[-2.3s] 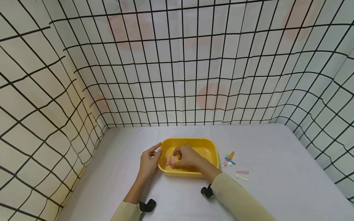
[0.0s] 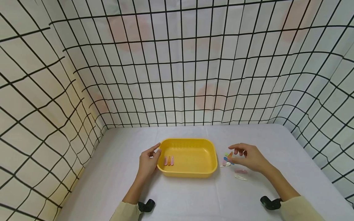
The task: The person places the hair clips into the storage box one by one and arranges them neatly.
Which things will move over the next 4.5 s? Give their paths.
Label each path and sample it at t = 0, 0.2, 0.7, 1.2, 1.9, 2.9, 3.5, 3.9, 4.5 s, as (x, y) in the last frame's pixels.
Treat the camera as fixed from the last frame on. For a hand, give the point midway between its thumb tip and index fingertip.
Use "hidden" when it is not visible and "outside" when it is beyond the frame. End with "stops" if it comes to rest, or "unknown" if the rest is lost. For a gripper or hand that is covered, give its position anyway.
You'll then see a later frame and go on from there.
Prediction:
blue hair clip: (227, 160) (227, 160) (227, 160) (228, 160) (228, 160) (229, 160) (230, 157) (228, 153) (220, 149)
right hand: (231, 154) (234, 156) (237, 159) (234, 159) (230, 161) (231, 160) (232, 158) (230, 155) (222, 150)

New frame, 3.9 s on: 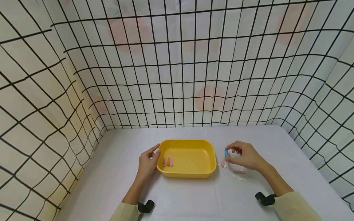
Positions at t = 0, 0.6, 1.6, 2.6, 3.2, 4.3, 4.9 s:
blue hair clip: (226, 153) (219, 149) (196, 148) (182, 150) (178, 154) (174, 160) (175, 161)
right hand: (228, 155) (220, 150) (198, 150) (185, 152) (180, 156) (177, 162) (177, 162)

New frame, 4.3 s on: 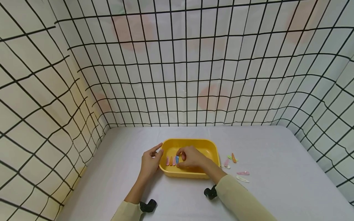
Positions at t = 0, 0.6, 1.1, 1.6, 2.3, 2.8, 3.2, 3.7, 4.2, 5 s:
right hand: (180, 161) (180, 162) (182, 160) (193, 155) (220, 151) (236, 157) (245, 162) (250, 167) (248, 171) (242, 172)

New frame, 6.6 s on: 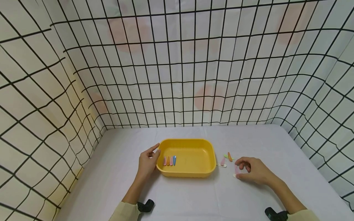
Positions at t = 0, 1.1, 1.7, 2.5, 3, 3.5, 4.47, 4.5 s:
pink hair clip: (237, 169) (236, 162) (226, 154) (200, 149) (188, 151) (180, 153) (178, 160) (178, 160)
right hand: (238, 170) (236, 162) (227, 154) (201, 151) (190, 152) (182, 154) (180, 161) (180, 161)

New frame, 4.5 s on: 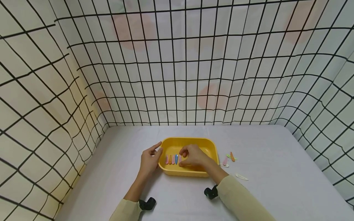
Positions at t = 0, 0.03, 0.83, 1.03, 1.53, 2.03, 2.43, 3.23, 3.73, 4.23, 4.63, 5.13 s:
right hand: (182, 160) (182, 160) (182, 158) (184, 155) (197, 149) (219, 146) (230, 149) (234, 156) (233, 156) (234, 156) (235, 155) (233, 150)

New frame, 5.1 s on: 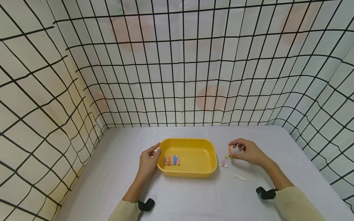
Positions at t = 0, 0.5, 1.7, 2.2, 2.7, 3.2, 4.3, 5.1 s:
orange hair clip: (230, 150) (227, 147) (203, 144) (193, 147) (185, 150) (182, 155) (181, 159) (182, 160)
right hand: (231, 151) (228, 148) (205, 146) (195, 149) (187, 151) (183, 156) (183, 161) (183, 160)

